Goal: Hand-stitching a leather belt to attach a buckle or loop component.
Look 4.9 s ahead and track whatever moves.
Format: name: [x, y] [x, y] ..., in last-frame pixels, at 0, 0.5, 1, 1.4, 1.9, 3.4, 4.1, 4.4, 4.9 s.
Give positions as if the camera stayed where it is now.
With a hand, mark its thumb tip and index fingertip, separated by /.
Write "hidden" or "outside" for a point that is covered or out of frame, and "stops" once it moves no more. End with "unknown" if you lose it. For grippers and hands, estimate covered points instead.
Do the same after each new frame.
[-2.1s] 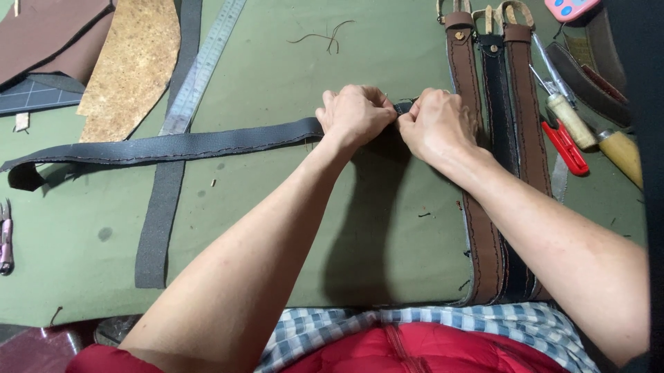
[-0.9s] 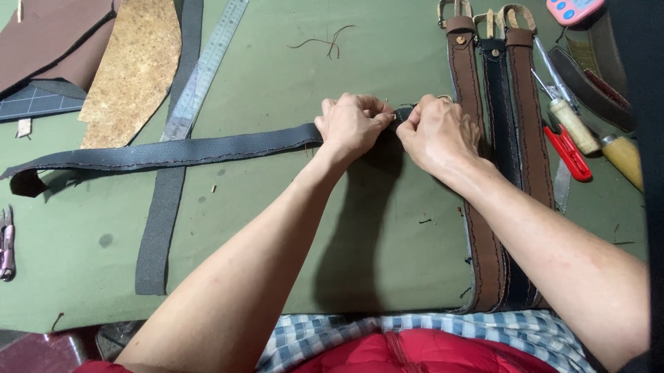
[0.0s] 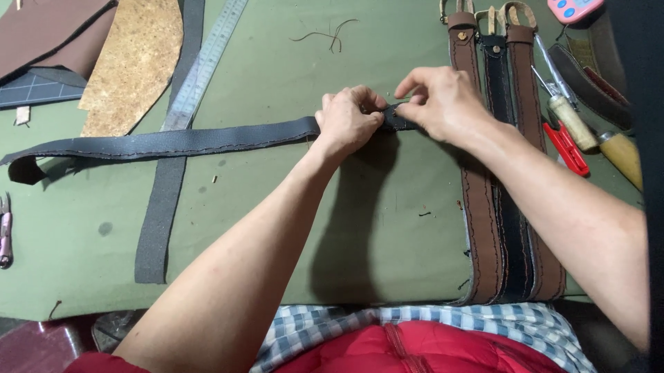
black leather belt with brass buckle: [239, 138] [236, 139] [243, 135] [234, 140] [239, 137] [245, 138] [246, 138] [241, 139] [208, 143]
left hand: [376, 115]/[385, 109] [381, 118]/[383, 108] [393, 121]/[392, 101] [385, 118]/[390, 105] [393, 135]/[397, 124] [392, 127]/[385, 123] [389, 120]/[387, 118] [384, 106]/[383, 113] [383, 105]/[381, 104]
right hand: [402, 112]/[398, 100] [414, 111]/[404, 105] [419, 136]/[413, 138] [421, 140]/[414, 141] [416, 105]/[412, 116] [408, 119]/[417, 107] [401, 108]/[406, 105] [403, 114]/[410, 102] [393, 107]/[408, 93]

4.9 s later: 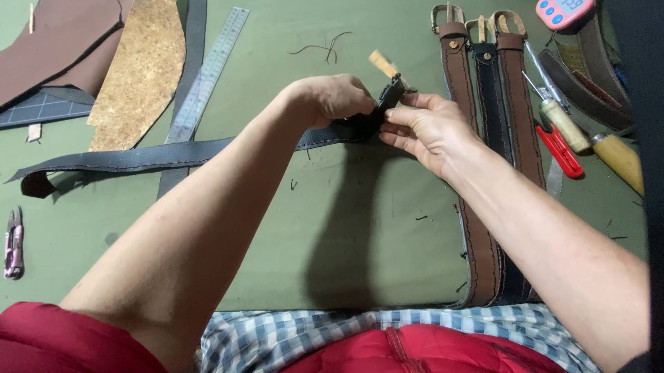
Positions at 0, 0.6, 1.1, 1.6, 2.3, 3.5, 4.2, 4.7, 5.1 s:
right hand: [384, 113]/[399, 99] [397, 116]/[400, 112] [389, 112]/[390, 111] [389, 109]/[390, 113] [388, 121]/[399, 121] [382, 113]/[393, 118] [387, 118]/[395, 120] [387, 118]/[402, 121] [386, 115]/[400, 117]

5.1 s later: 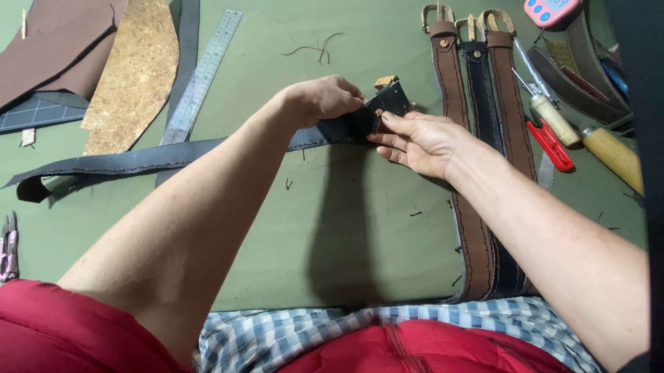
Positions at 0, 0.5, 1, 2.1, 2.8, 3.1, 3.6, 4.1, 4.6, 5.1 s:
black leather belt with brass buckle: [195, 150] [186, 150] [292, 137] [293, 137] [291, 139] [292, 139] [185, 151] [185, 151] [292, 137] [291, 137]
right hand: [378, 113]/[392, 115] [376, 113]/[393, 115] [378, 112]/[393, 116] [375, 114]/[386, 115] [378, 119]/[384, 117] [370, 118]/[379, 126] [374, 124]/[377, 130] [377, 101]/[381, 114] [377, 106]/[387, 113] [380, 110]/[386, 110]

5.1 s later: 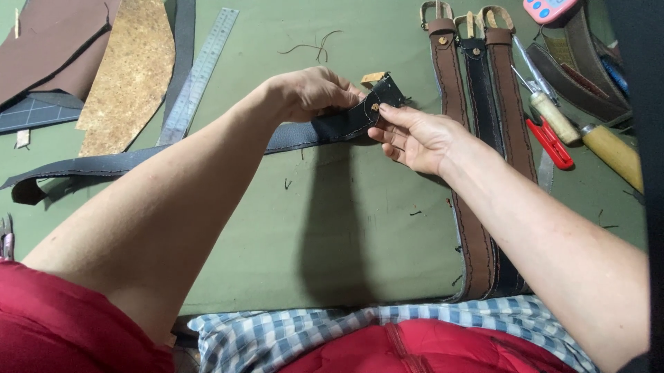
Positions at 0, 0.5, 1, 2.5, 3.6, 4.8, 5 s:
black leather belt with brass buckle: [290, 137] [290, 136] [294, 136] [292, 135] [290, 136] [291, 134] [189, 150]
left hand: [361, 99]/[367, 105] [369, 97]/[367, 104] [373, 94]/[368, 107] [368, 92]/[363, 110] [367, 93]/[362, 98] [367, 101]/[365, 103] [332, 88]/[346, 90]

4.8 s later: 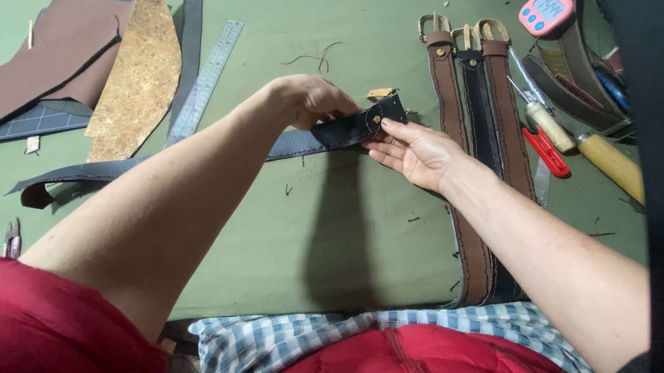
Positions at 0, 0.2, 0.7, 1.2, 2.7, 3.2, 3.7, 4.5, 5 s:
black leather belt with brass buckle: [290, 144] [191, 159] [230, 157] [233, 155] [219, 156] [219, 156] [228, 154] [211, 156] [228, 156]
left hand: [365, 112]/[363, 114] [331, 100]/[345, 101] [374, 140]/[363, 133] [371, 142]/[363, 135] [364, 100]/[373, 108] [375, 97]/[372, 111] [368, 112]/[370, 96] [367, 111]/[362, 111] [374, 98]/[376, 101]
right hand: [379, 120]/[384, 124] [384, 122]/[379, 118] [380, 117]/[387, 123] [374, 115]/[390, 123] [379, 120]/[382, 119] [379, 121]/[380, 124] [380, 122]/[409, 123] [376, 114]/[391, 121] [383, 119]/[395, 121]

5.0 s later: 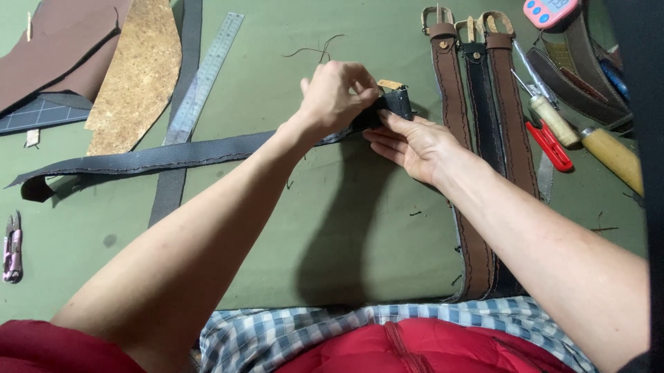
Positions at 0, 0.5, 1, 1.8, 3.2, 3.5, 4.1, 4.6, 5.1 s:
left hand: [374, 91]/[376, 94] [383, 92]/[391, 96] [388, 108]/[390, 112] [376, 125]/[390, 105] [384, 133]/[370, 127] [383, 132]/[372, 123] [372, 122]/[368, 120] [368, 121]/[367, 120] [365, 107]/[367, 100]
right hand: [383, 113]/[395, 115] [379, 113]/[380, 118] [380, 107]/[387, 115] [393, 103]/[386, 111] [378, 117]/[382, 118] [378, 117]/[384, 118] [377, 118]/[384, 118] [372, 112]/[378, 116] [375, 111]/[374, 116]

